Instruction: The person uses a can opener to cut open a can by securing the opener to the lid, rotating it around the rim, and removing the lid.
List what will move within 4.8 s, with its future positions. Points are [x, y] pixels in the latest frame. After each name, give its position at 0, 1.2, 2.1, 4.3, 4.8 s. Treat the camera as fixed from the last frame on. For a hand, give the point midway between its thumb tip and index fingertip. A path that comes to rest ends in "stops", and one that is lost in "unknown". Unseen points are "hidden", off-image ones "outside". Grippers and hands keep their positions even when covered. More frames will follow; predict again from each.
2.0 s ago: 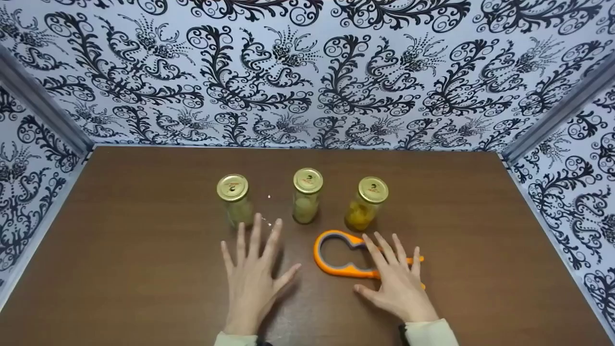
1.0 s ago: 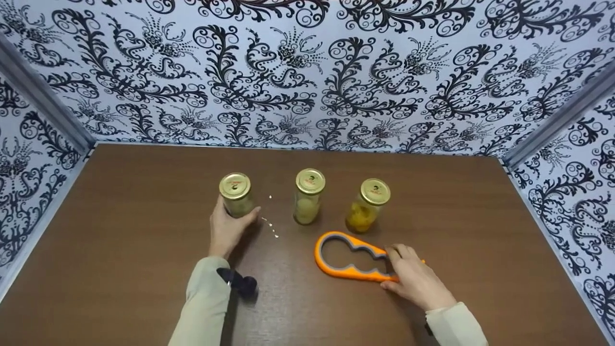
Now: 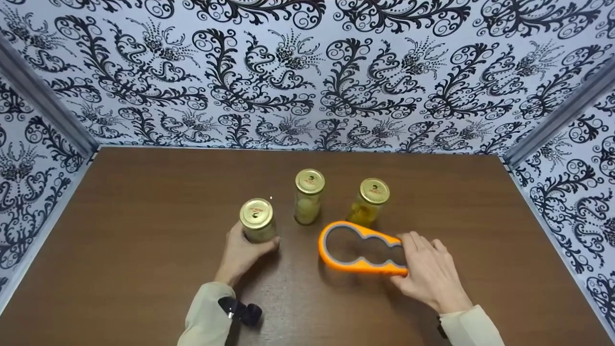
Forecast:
orange jar opener: [370, 250] [323, 232] [324, 232] [327, 264] [327, 272]
glass jar of pale fruit: [260, 228] [316, 245] [324, 252] hidden hidden
gold jar lid: [257, 213] [316, 232] [327, 231] [330, 257] [332, 266]
left hand: [272, 233] [320, 247] [330, 251] unknown
right hand: [399, 259] [356, 237] [356, 240] [351, 239] [352, 235]

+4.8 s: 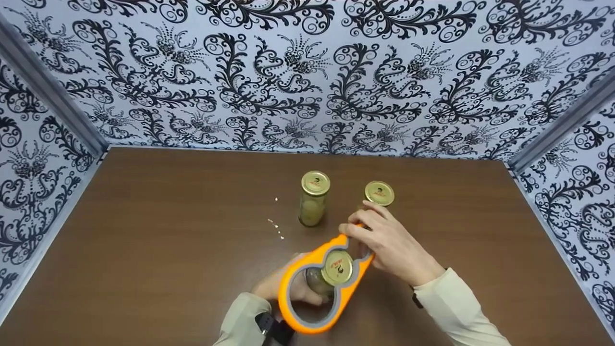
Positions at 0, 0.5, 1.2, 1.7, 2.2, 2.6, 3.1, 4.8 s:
orange jar opener: [332, 273] [343, 246] [373, 248] [374, 249] [371, 252] [370, 254] [370, 255] [332, 256]
glass jar of pale fruit: hidden [309, 251] [281, 227] [263, 214] [258, 199] stops
gold jar lid: [337, 266] [347, 246] [376, 250] [376, 253] [374, 255] [372, 258] [373, 258] [336, 258]
right hand: [357, 236] [373, 242] [396, 260] [397, 263] [395, 266] [393, 268] [393, 269] [359, 264]

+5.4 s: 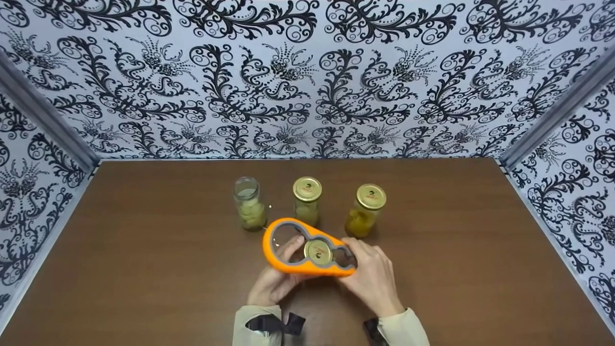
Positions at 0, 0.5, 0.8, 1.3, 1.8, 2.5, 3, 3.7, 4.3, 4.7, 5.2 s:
orange jar opener: [315, 251] [315, 249] [317, 248] [342, 239] [356, 246] [358, 251] [362, 251] [369, 256] stops
gold jar lid: [318, 253] [317, 250] [312, 255] [302, 262] [276, 255] [252, 244] [254, 246] [247, 247] stops
gold jar lid: [307, 188] [307, 188] [307, 188] [307, 188] [307, 188] [307, 188] [307, 188] [307, 188] [307, 189] [307, 192] [308, 201]
right hand: [339, 259] [339, 258] [341, 258] [367, 250] [383, 255] [384, 261] [388, 261] [396, 267] [394, 273] stops

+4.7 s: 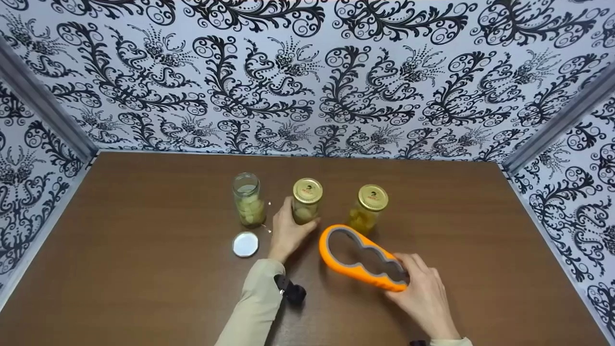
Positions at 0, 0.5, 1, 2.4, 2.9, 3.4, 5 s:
orange jar opener: [368, 259] [371, 256] [380, 247] [325, 236] [320, 238] [318, 238] [325, 228]
glass jar of pale fruit: [306, 208] [307, 215] [311, 230] [322, 256] [317, 258] [314, 258] hidden
gold jar lid: [307, 190] [309, 200] [315, 215] [327, 238] [321, 238] [317, 237] [327, 227]
left hand: [311, 213] [312, 221] [319, 234] [332, 260] [328, 262] [323, 259] unknown
right hand: [391, 276] [395, 275] [402, 267] [357, 243] [364, 243] [363, 244] [363, 221]

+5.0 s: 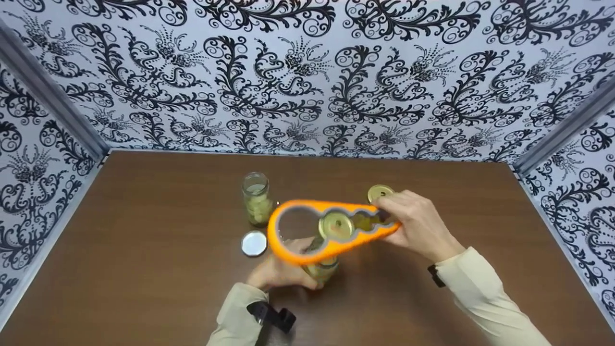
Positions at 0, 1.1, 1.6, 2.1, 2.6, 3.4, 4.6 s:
orange jar opener: [334, 228] [371, 204] [371, 210] [375, 215] [375, 219] [353, 241] [324, 251]
gold jar lid: [336, 227] [371, 206] [372, 211] [375, 216] [376, 221] [354, 242] [325, 253]
right hand: [372, 221] [410, 236] [410, 244] [411, 249] [409, 254] [391, 271] [366, 274]

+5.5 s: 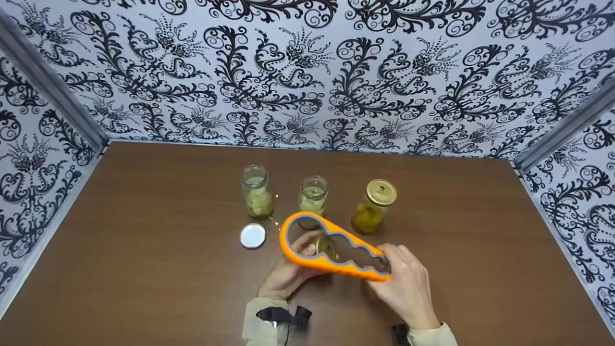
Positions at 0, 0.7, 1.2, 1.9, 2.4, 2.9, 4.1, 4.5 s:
orange jar opener: [336, 248] [357, 246] [366, 246] [370, 248] [377, 246] [389, 230] [401, 211] [393, 210]
gold jar lid: [327, 248] [303, 246] hidden hidden hidden [314, 241] stops
left hand: [321, 241] [320, 247] [314, 249] [314, 252] [338, 250] [351, 241] unknown
right hand: [373, 265] [393, 269] [401, 271] [406, 272] [412, 270] [423, 260] [436, 242] [427, 238]

